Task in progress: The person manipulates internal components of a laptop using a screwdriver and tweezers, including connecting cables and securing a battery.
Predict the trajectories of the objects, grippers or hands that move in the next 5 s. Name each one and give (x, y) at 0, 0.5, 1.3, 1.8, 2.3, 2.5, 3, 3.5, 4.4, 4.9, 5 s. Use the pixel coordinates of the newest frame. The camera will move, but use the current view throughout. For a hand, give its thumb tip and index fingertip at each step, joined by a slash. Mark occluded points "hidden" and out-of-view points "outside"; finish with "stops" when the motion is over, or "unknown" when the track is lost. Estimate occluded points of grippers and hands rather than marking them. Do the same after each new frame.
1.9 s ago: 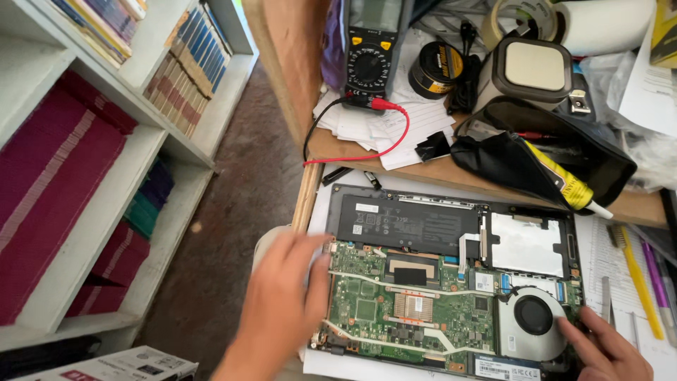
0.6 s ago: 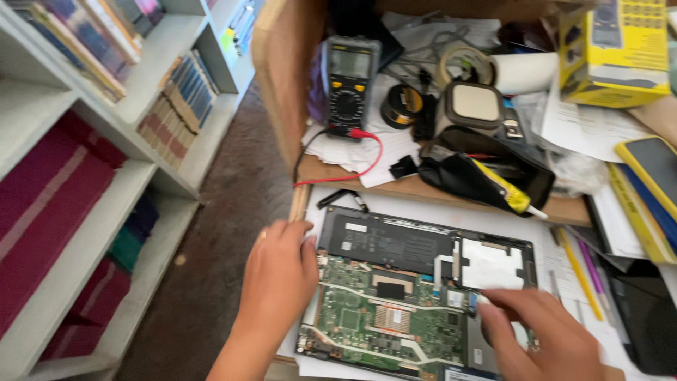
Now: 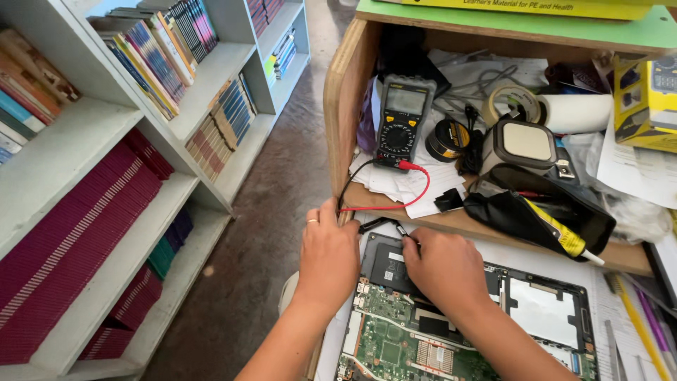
small black L-shaped speaker module: (376, 223) (369, 249) stops
left hand: (355, 243)/(356, 231) (365, 276)/(358, 264) (340, 287)/(361, 259) (369, 279)/(363, 272) (370, 275)/(370, 268) (370, 278)/(369, 258) (367, 273)/(368, 258) (370, 271)/(373, 261) (362, 270)/(359, 268) (361, 275)/(360, 261) (363, 276)/(360, 262)
right hand: (409, 245)/(412, 244) (411, 246)/(407, 245) (410, 252)/(404, 240) (413, 252)/(411, 244) (414, 248)/(408, 246) (415, 249)/(409, 248) (413, 248)/(408, 249) (421, 255)/(404, 246) stops

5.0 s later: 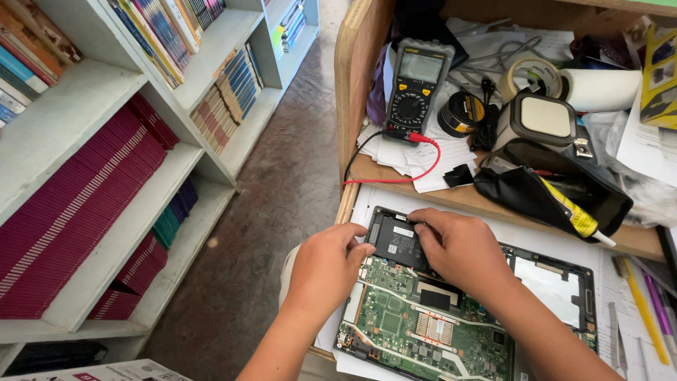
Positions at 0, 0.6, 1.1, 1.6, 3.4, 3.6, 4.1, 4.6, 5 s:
left hand: (367, 249)/(365, 235) (364, 237)/(366, 220) (373, 247)/(381, 219) (349, 255)/(373, 226) unknown
right hand: (426, 230)/(410, 219) (425, 230)/(409, 213) (427, 242)/(418, 220) outside/(632, 324) outside outside outside outside/(623, 375) outside/(631, 375)

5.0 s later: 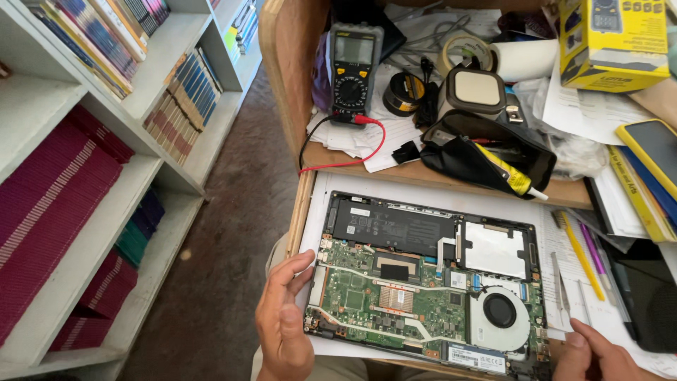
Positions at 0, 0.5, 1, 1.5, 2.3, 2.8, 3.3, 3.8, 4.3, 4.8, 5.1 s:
left hand: (285, 308)/(307, 262) (286, 310)/(308, 264) (289, 307)/(309, 263) (289, 307)/(309, 264) (291, 311)/(307, 264) (291, 311)/(303, 264) (289, 308)/(300, 262) (258, 307)/(299, 261) (276, 283)/(302, 267) (253, 284)/(296, 266) (252, 284)/(297, 267)
right hand: (580, 337)/(575, 316) (579, 342)/(574, 320) (577, 339)/(584, 326) (577, 337)/(579, 323) (579, 333)/(572, 321) (592, 339)/(583, 322) outside/(494, 365) outside/(472, 364) (457, 380)/(486, 365) stops

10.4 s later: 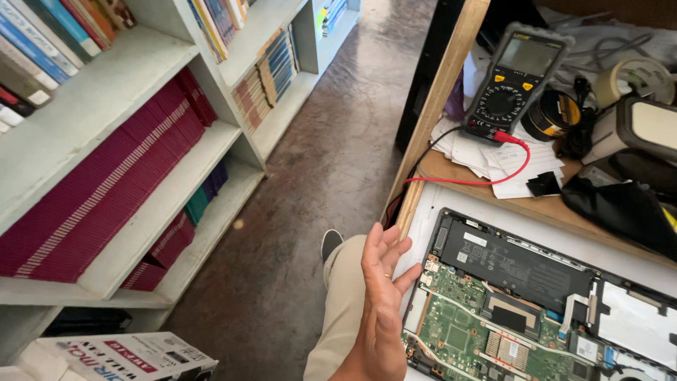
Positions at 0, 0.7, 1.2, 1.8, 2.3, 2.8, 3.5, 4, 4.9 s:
left hand: (382, 310)/(378, 228) (416, 301)/(399, 234) (389, 257)/(390, 247) (385, 279)/(393, 261) (344, 259)/(351, 255) (371, 277)/(380, 255) (387, 279)/(388, 252) (384, 273)/(385, 250) (374, 271)/(374, 249)

